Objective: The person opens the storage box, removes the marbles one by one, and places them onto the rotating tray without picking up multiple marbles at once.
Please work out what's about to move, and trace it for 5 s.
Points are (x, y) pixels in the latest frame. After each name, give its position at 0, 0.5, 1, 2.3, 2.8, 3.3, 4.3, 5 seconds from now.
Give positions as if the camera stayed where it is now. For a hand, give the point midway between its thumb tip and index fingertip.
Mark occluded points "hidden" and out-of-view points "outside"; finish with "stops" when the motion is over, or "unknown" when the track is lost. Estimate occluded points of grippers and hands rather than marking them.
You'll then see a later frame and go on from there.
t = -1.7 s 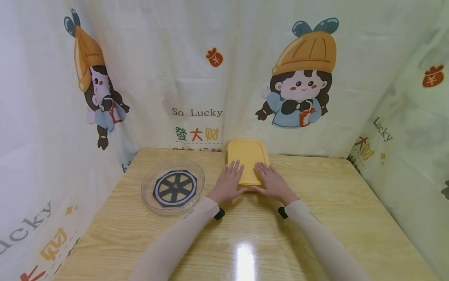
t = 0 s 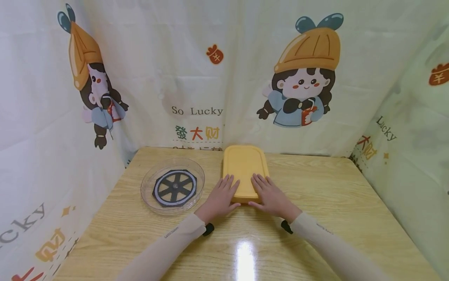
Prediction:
yellow box lid: (246, 172) (243, 176) (242, 179) (243, 179) (243, 179) (244, 179) (247, 164) (266, 151)
left hand: (240, 194) (237, 199) (236, 203) (223, 197) unknown
right hand: (251, 192) (248, 197) (247, 201) (240, 207) (241, 209) (243, 207) (254, 184) (285, 157)

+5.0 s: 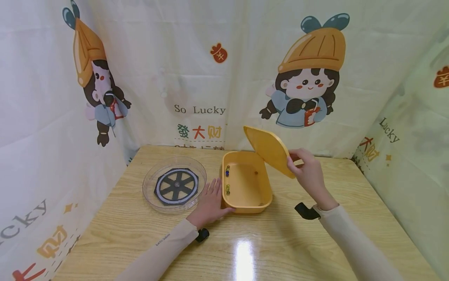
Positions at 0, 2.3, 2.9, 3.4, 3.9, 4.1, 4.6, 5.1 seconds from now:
yellow box lid: (269, 151) hidden (302, 190) stops

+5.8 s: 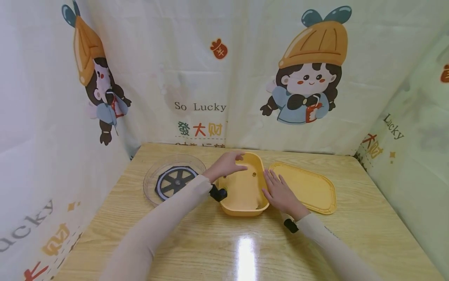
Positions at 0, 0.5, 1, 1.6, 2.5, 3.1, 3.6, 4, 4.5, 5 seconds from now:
amber glass marble: (254, 174) (254, 174) (257, 177) (255, 180) (254, 170) (247, 171) (219, 169) (198, 171) (178, 168) (174, 169)
left hand: (246, 162) (257, 165) (258, 176) (257, 180) (255, 171) (248, 172) (220, 170) (198, 171) (177, 168) (171, 169)

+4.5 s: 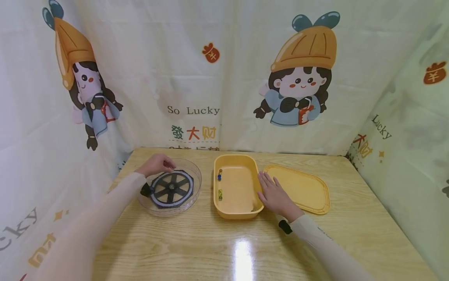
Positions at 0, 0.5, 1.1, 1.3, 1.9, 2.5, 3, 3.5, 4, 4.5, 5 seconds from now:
left hand: (171, 170) (166, 173) (165, 175) (166, 175) (169, 164) (192, 168) (200, 188) (208, 193) (217, 190) (213, 190) (201, 187)

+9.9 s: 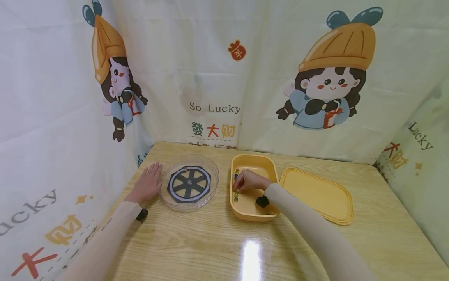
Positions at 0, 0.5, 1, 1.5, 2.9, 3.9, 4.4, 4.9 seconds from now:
yellow-green glass marble: (236, 190) (236, 187) (235, 171) (213, 158) (192, 176) (196, 178) stops
right hand: (236, 193) (237, 189) (234, 173) (213, 160) (191, 177) (194, 178) (195, 166) (208, 170)

